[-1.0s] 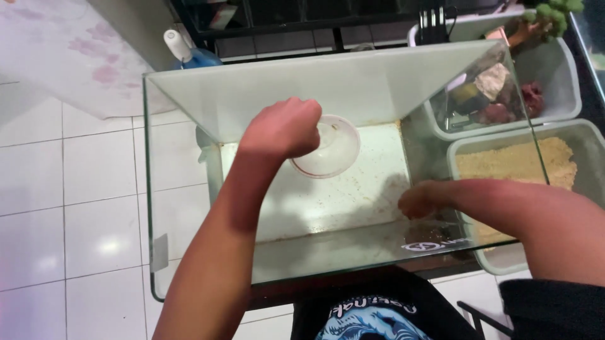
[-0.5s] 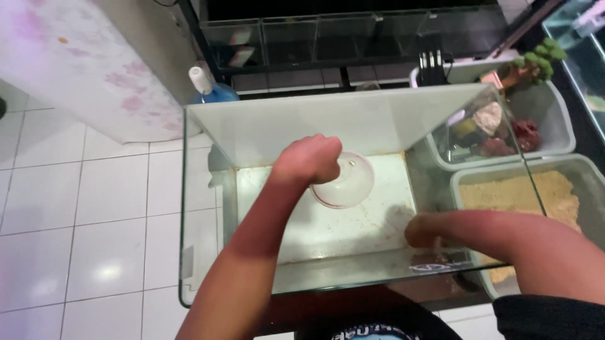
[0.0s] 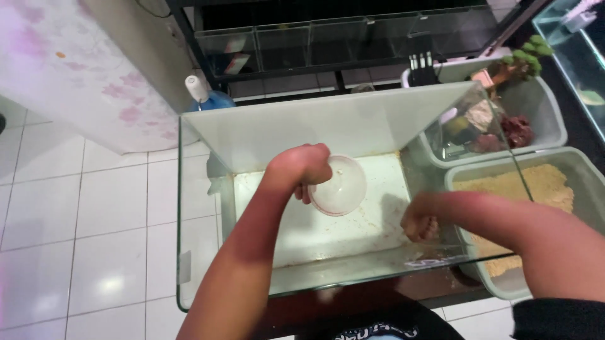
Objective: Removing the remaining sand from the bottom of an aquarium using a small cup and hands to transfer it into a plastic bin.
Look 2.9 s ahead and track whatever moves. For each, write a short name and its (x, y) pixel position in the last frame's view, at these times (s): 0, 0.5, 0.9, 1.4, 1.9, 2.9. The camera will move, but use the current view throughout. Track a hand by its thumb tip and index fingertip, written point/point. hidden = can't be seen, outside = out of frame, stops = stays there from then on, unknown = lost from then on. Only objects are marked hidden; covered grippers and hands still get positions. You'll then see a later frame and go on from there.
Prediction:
small clear plastic cup: (337, 186) (366, 171) (558, 144) (582, 178) (571, 167) (554, 165)
left hand: (324, 176)/(318, 178) (356, 160)/(361, 148) (534, 138)/(546, 138) (577, 168)/(590, 160) (561, 154)/(583, 145) (546, 151)/(564, 141)
right hand: (426, 238)/(429, 237) (384, 154)/(391, 152) (586, 142)/outside (543, 217)/(538, 195) (505, 253)/(482, 232) (497, 246)/(476, 220)

